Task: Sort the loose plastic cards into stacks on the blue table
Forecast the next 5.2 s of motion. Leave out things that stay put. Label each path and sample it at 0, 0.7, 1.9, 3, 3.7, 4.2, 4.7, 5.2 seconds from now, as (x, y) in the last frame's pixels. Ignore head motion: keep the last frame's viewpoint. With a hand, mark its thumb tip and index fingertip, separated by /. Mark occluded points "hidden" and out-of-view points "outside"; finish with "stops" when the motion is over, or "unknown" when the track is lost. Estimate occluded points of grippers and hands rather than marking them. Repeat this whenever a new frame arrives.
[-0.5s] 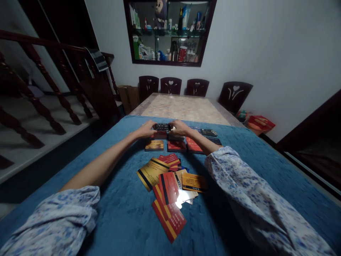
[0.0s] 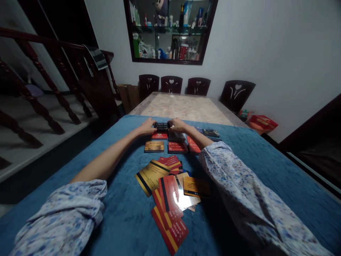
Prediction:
left hand: (154, 130)/(157, 125) (155, 129)/(157, 127) (155, 129)/(157, 127) (155, 136)/(157, 133) (169, 156)/(174, 153) (184, 171)/(186, 170) (188, 188)/(189, 181) (186, 189)/(189, 183)
right hand: (170, 130)/(168, 128) (169, 129)/(167, 127) (168, 129)/(165, 125) (175, 133)/(171, 134) (185, 149)/(182, 150) (195, 167)/(193, 168) (199, 193)/(197, 182) (201, 193)/(196, 183)

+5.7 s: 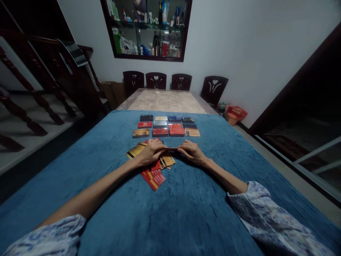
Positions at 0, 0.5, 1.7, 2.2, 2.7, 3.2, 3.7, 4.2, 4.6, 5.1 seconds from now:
orange plastic card: (172, 149) (172, 148) (171, 147) (171, 148) (171, 148) (176, 146) (188, 141) (195, 133) stops
left hand: (165, 149)/(168, 151) (163, 150)/(167, 147) (163, 152)/(167, 142) (164, 153)/(166, 143) (163, 152)/(165, 147) (167, 150)/(170, 143) (180, 146)/(182, 140) (186, 138)/(188, 134) (186, 135)/(188, 132) (186, 135)/(186, 132)
right hand: (178, 150)/(175, 152) (179, 149)/(174, 143) (177, 153)/(174, 141) (175, 154)/(174, 144) (175, 155)/(173, 144) (180, 152)/(178, 143) (192, 148)/(189, 139) (197, 139)/(195, 133) (197, 135)/(196, 131) (197, 135)/(194, 130)

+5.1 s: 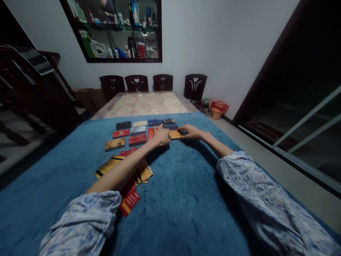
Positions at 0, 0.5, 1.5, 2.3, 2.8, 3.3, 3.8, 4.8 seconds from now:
left hand: (168, 139)/(168, 136) (168, 140)/(169, 136) (169, 139)/(169, 136) (169, 139)/(169, 137) (168, 140)/(167, 137) (168, 139)/(167, 137) (170, 139)/(168, 137) (139, 146)/(146, 146)
right hand: (179, 138)/(176, 133) (179, 139)/(177, 135) (179, 139)/(177, 135) (179, 139)/(178, 135) (179, 140)/(179, 136) (180, 139)/(179, 137) (180, 139)/(177, 134) (169, 135)/(168, 137)

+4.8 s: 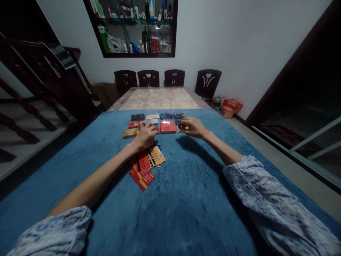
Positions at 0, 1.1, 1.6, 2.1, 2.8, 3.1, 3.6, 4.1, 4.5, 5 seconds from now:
red card with black stripe: (143, 161) (143, 161) (143, 161) (142, 160) (141, 156) (140, 154) (140, 151) stops
left hand: (152, 135)/(158, 136) (136, 159)/(145, 156) (137, 161)/(145, 157) (134, 160)/(144, 157) (133, 159)/(142, 155) (134, 155)/(141, 153) (131, 153)/(138, 150) (131, 153)/(137, 146) (132, 153)/(139, 144) (133, 152)/(138, 143)
right hand: (180, 127)/(179, 130) (149, 162)/(147, 157) (149, 172)/(143, 159) (148, 168)/(146, 162) (146, 161)/(146, 161) (149, 152)/(149, 155) (152, 149)/(146, 145) (152, 149)/(146, 146) (151, 148)/(144, 143) (151, 151)/(144, 140)

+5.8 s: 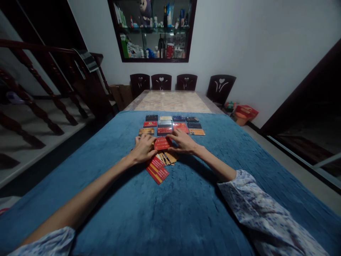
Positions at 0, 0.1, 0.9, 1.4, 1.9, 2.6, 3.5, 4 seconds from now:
red card with black stripe: (163, 143) (164, 142) (179, 129) (181, 126) stops
left hand: (156, 150)/(158, 141) (157, 149)/(159, 140) (171, 135)/(174, 130) (174, 132)/(176, 128) (173, 133)/(175, 130) stops
right hand: (168, 149)/(165, 138) (170, 148)/(166, 137) (185, 135)/(184, 130) (187, 132)/(185, 127) (187, 133)/(185, 129) (185, 134)/(184, 130) stops

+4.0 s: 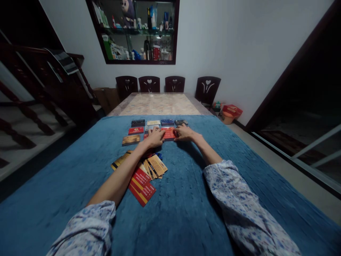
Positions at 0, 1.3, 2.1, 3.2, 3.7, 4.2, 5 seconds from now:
tan card with black stripe: (157, 166) (157, 166) (157, 166) (163, 164) (163, 161) (164, 159) (165, 158)
left hand: (163, 140)/(165, 137) (153, 148)/(155, 148) (142, 167)/(159, 164) (159, 165)/(164, 159) (157, 163)/(160, 161) (159, 163)/(163, 161) (158, 161)/(159, 163)
right hand: (175, 141)/(173, 133) (167, 139)/(166, 142) (162, 163)/(161, 162) (160, 175)/(165, 160) (170, 169)/(170, 165) (170, 159)/(171, 163) (172, 161)/(172, 161)

